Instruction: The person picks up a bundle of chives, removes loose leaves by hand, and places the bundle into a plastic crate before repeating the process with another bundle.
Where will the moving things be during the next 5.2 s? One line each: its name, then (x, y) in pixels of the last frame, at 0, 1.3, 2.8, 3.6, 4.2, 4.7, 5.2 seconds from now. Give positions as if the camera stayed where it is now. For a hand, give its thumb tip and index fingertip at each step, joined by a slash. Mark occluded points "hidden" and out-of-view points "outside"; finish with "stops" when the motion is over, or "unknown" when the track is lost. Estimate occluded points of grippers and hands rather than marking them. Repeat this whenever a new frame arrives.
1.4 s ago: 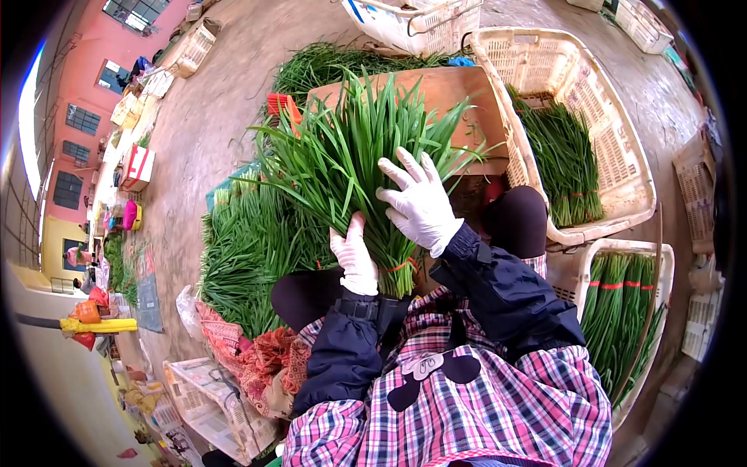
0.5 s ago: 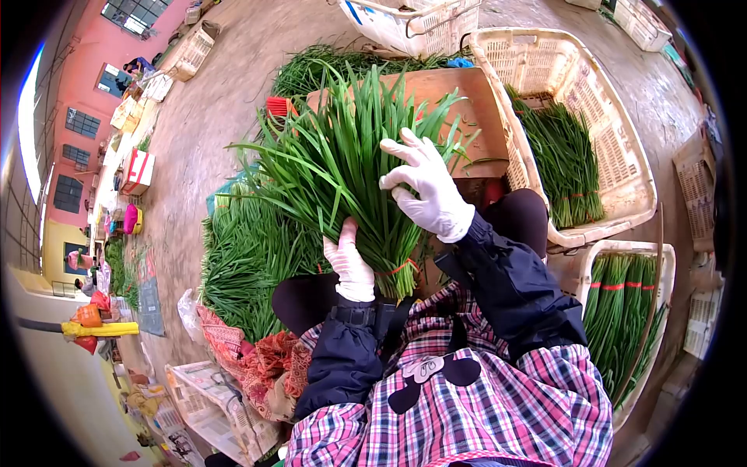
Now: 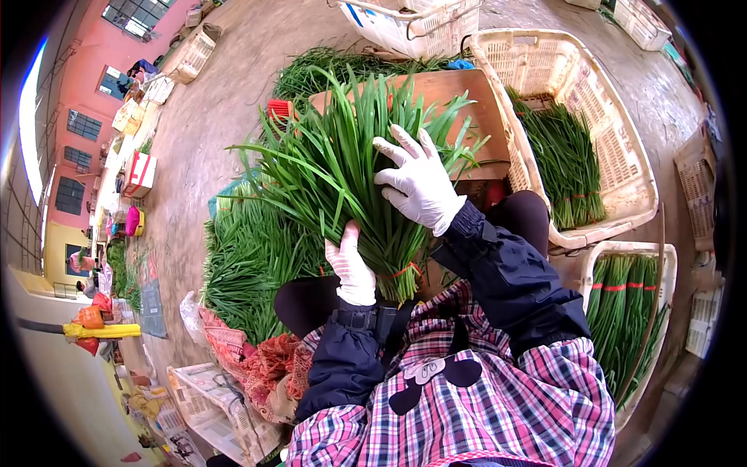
left hand: (352, 224)/(338, 210) (351, 224)/(341, 211) (356, 231)/(349, 226) (362, 258)/(358, 233) (368, 239)/(353, 229) (370, 241)/(353, 222) (370, 247)/(363, 230)
right hand: (389, 195)/(381, 181) (385, 201)/(378, 190) (401, 210)/(415, 174) (424, 186)/(420, 171) (397, 201)/(397, 197) (393, 187)/(377, 172) (379, 186)/(379, 179)

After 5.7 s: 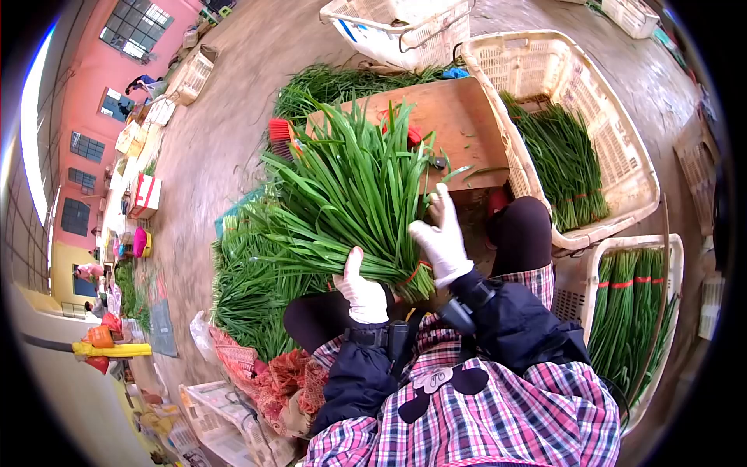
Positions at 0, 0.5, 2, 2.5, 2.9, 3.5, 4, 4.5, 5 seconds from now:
chive bundle tied with a red band: (362, 201) (367, 200) (375, 201) (367, 198) (369, 198) (368, 208) (350, 220) (349, 203) (361, 203)
left hand: (357, 251)/(344, 239) (364, 262)/(350, 246) (368, 228)/(352, 221) (371, 234)/(351, 222) (369, 234)/(349, 225) (363, 235)/(349, 229) (331, 237)/(340, 227) (352, 239)/(354, 233) (382, 244)/(372, 234)
right hand: (411, 225)/(440, 187) (401, 223)/(419, 183) (440, 197)/(465, 173) (398, 237)/(384, 227) (407, 217)/(396, 204) (419, 180)/(421, 179) (430, 238)/(427, 197) (391, 227)/(406, 184) (383, 225)/(411, 175)

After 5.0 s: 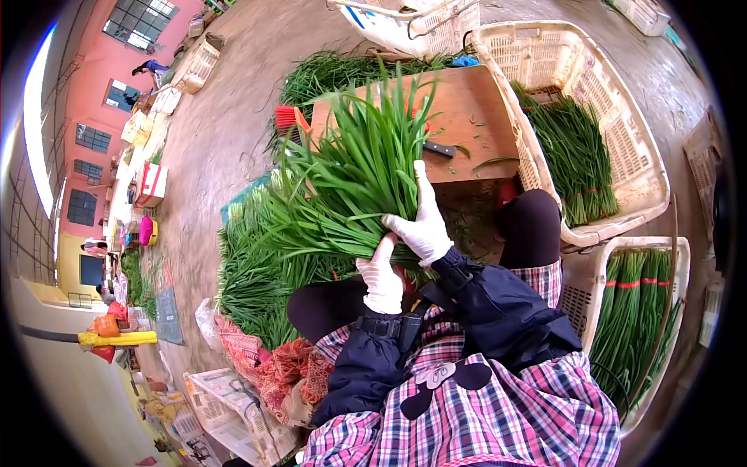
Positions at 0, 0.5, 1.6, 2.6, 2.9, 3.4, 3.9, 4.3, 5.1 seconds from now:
chive bundle tied with a red band: (368, 193) (374, 197) (352, 216) (358, 216) (358, 217) (359, 215) (358, 216) (364, 216) (360, 211)
left hand: (388, 235)/(378, 224) (374, 238)/(363, 228) (371, 246)/(364, 240) (381, 247)/(371, 239) (378, 248)/(368, 239) (381, 248)/(372, 242) (381, 247)/(373, 241) (385, 247)/(373, 237) (371, 253)/(365, 242)
right hand: (390, 216)/(420, 164) (405, 214)/(426, 169) (351, 212)/(331, 188) (353, 187)/(353, 180) (358, 225)/(357, 223) (366, 196)/(363, 189) (356, 199)/(357, 196) (341, 221)/(325, 215) (366, 215)/(350, 205)

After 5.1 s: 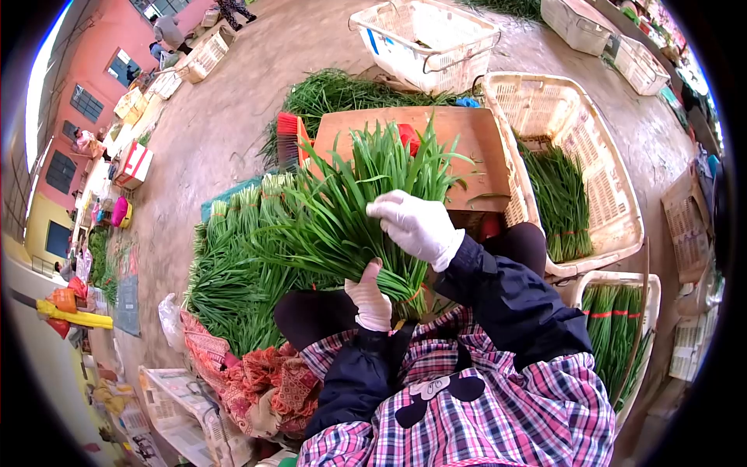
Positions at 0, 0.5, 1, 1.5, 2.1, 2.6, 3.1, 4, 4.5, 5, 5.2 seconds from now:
chive bundle tied with a red band: (370, 222) (374, 222) (368, 221) (336, 213) (394, 194) (383, 200) (366, 207) (362, 205) (382, 204) stops
left hand: (375, 263)/(370, 252) (383, 264)/(374, 253) (371, 260)/(365, 253) (357, 236)/(353, 233) (370, 277)/(376, 275) (356, 211)/(371, 206) (345, 211)/(357, 204) (359, 227)/(352, 220) (377, 252)/(372, 235) (384, 245)/(379, 238) (375, 240)/(376, 235)
right hand: (386, 223)/(373, 211) (390, 195)/(385, 177) (447, 148)/(440, 150) (384, 274)/(395, 220) (416, 242)/(404, 218) (409, 252)/(395, 224) (430, 235)/(429, 217) (417, 244)/(434, 210) (418, 231)/(431, 198) (404, 231)/(425, 195) (412, 231)/(424, 201)

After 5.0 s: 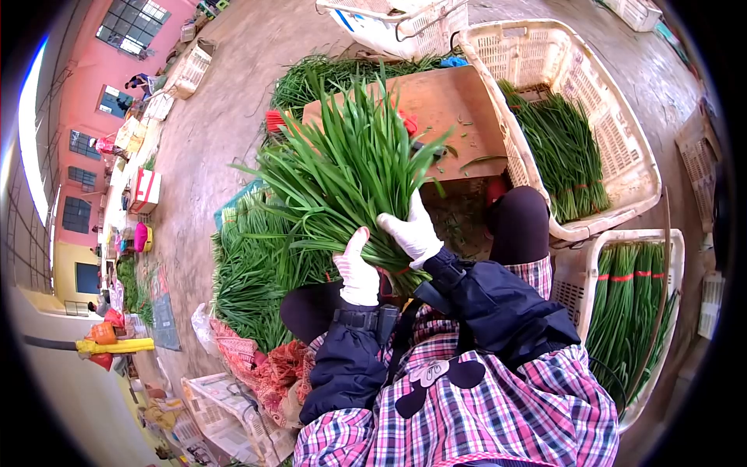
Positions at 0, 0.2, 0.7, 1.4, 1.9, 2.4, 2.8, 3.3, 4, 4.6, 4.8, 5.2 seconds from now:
chive bundle tied with a red band: (358, 187) (361, 188) (363, 198) (371, 205) (366, 209) (362, 206) (362, 199) (367, 200) (364, 200) (361, 198) (358, 203) (346, 207)
left hand: (366, 234)/(362, 226) (355, 229)/(358, 224) (361, 238)/(355, 223) (375, 246)/(365, 224) (378, 240)/(363, 221) (362, 238)/(356, 218) (358, 238)/(358, 223) (363, 240)/(359, 225) (358, 241)/(350, 219) (356, 245)/(350, 218) (343, 236)/(346, 220) (338, 233)/(341, 216)
right hand: (382, 216)/(401, 174) (395, 214)/(405, 179) (471, 133)/(493, 97) (391, 184)/(382, 177) (374, 210)/(352, 198) (393, 194)/(399, 190) (377, 232)/(387, 171) (403, 204)/(410, 156) (397, 210)/(383, 193) (376, 201)/(375, 195) (443, 167)/(439, 169) (394, 240)/(381, 233)

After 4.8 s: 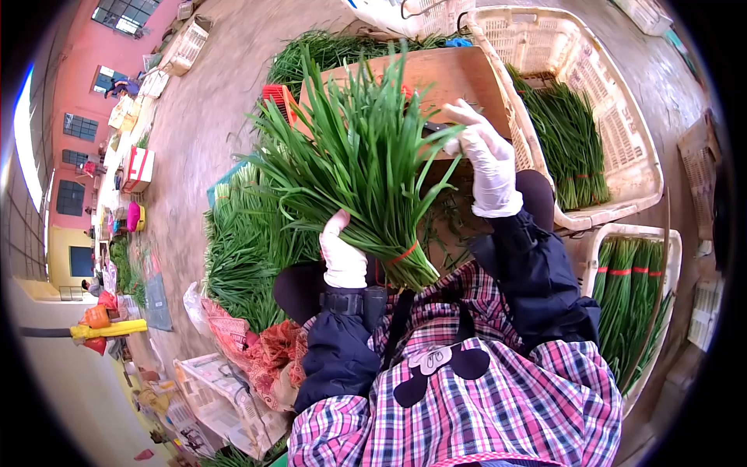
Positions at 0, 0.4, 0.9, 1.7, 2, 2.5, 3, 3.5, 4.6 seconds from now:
chive bundle tied with a red band: (358, 177) (346, 181) (345, 184) (346, 181) (346, 180) (338, 184) (357, 210) (375, 202) (306, 206)
left hand: (342, 211)/(345, 195) (337, 208)/(340, 190) (345, 214)/(336, 193) (349, 209)/(341, 189) (344, 209)/(339, 188) (327, 209)/(323, 190) (301, 204)/(327, 188) (258, 233)/(252, 217) (250, 216)/(263, 185)
right hand: (455, 140)/(450, 143) (399, 216)/(386, 208) (381, 218)/(382, 204) (380, 213)/(372, 203) (377, 212)/(375, 204) (441, 214)/(429, 212) (396, 234)/(355, 209) (378, 181)/(365, 130) (344, 225)/(322, 149)

